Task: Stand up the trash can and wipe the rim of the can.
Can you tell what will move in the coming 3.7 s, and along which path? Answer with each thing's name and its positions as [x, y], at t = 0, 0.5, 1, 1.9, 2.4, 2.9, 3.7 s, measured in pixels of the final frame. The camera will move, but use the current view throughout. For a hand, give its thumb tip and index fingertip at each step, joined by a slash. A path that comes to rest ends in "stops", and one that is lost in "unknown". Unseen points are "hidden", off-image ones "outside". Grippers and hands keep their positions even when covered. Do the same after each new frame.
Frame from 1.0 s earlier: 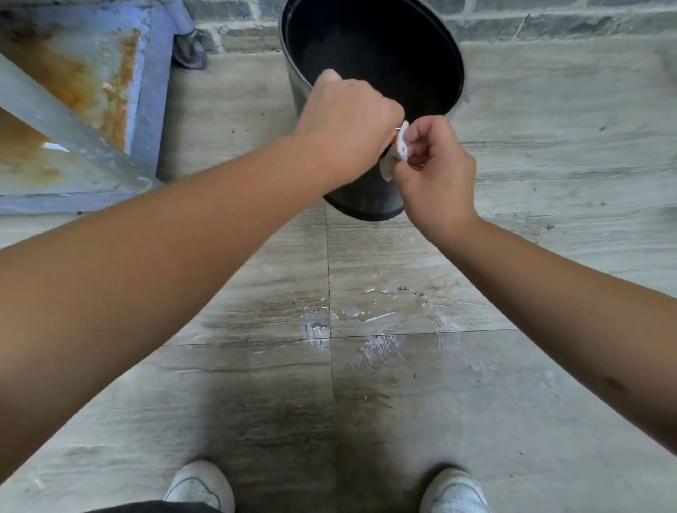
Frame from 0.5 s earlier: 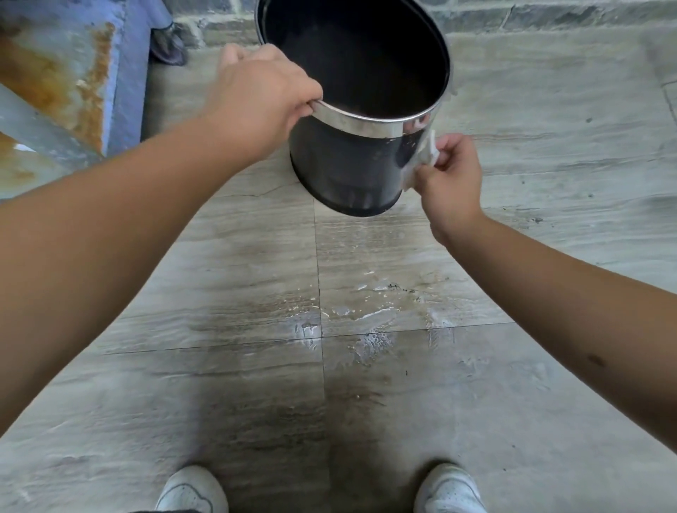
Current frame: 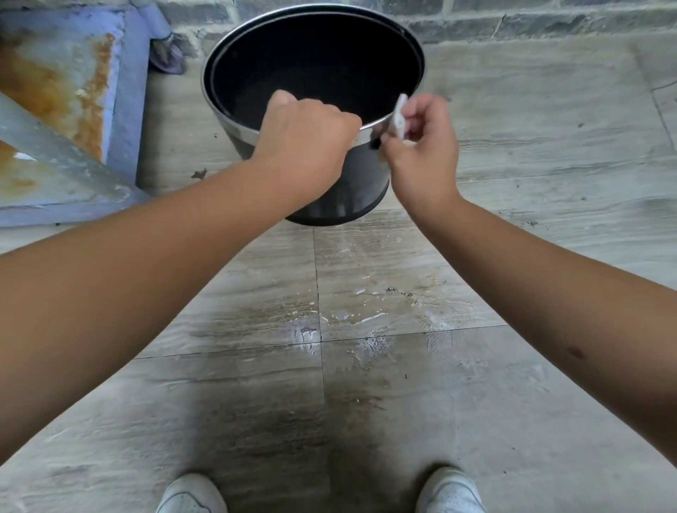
black trash can with silver rim: [317, 111] [311, 114] [308, 110] [289, 102] [251, 75] stops
folded white tissue: [398, 118] [363, 133] [339, 147] [337, 135] [329, 96] [316, 82] [300, 58]
left hand: [332, 129]/[331, 143] [236, 138]/[232, 133] [256, 146]/[274, 110] [242, 112]/[270, 87] [316, 95]/[325, 58] [295, 78]/[292, 80] [276, 61]/[273, 52]
right hand: [390, 143]/[399, 119] [358, 148]/[365, 127] [344, 164]/[342, 141] [342, 150]/[340, 121] [322, 111]/[321, 70] [332, 77]/[326, 60] [318, 65]/[310, 47]

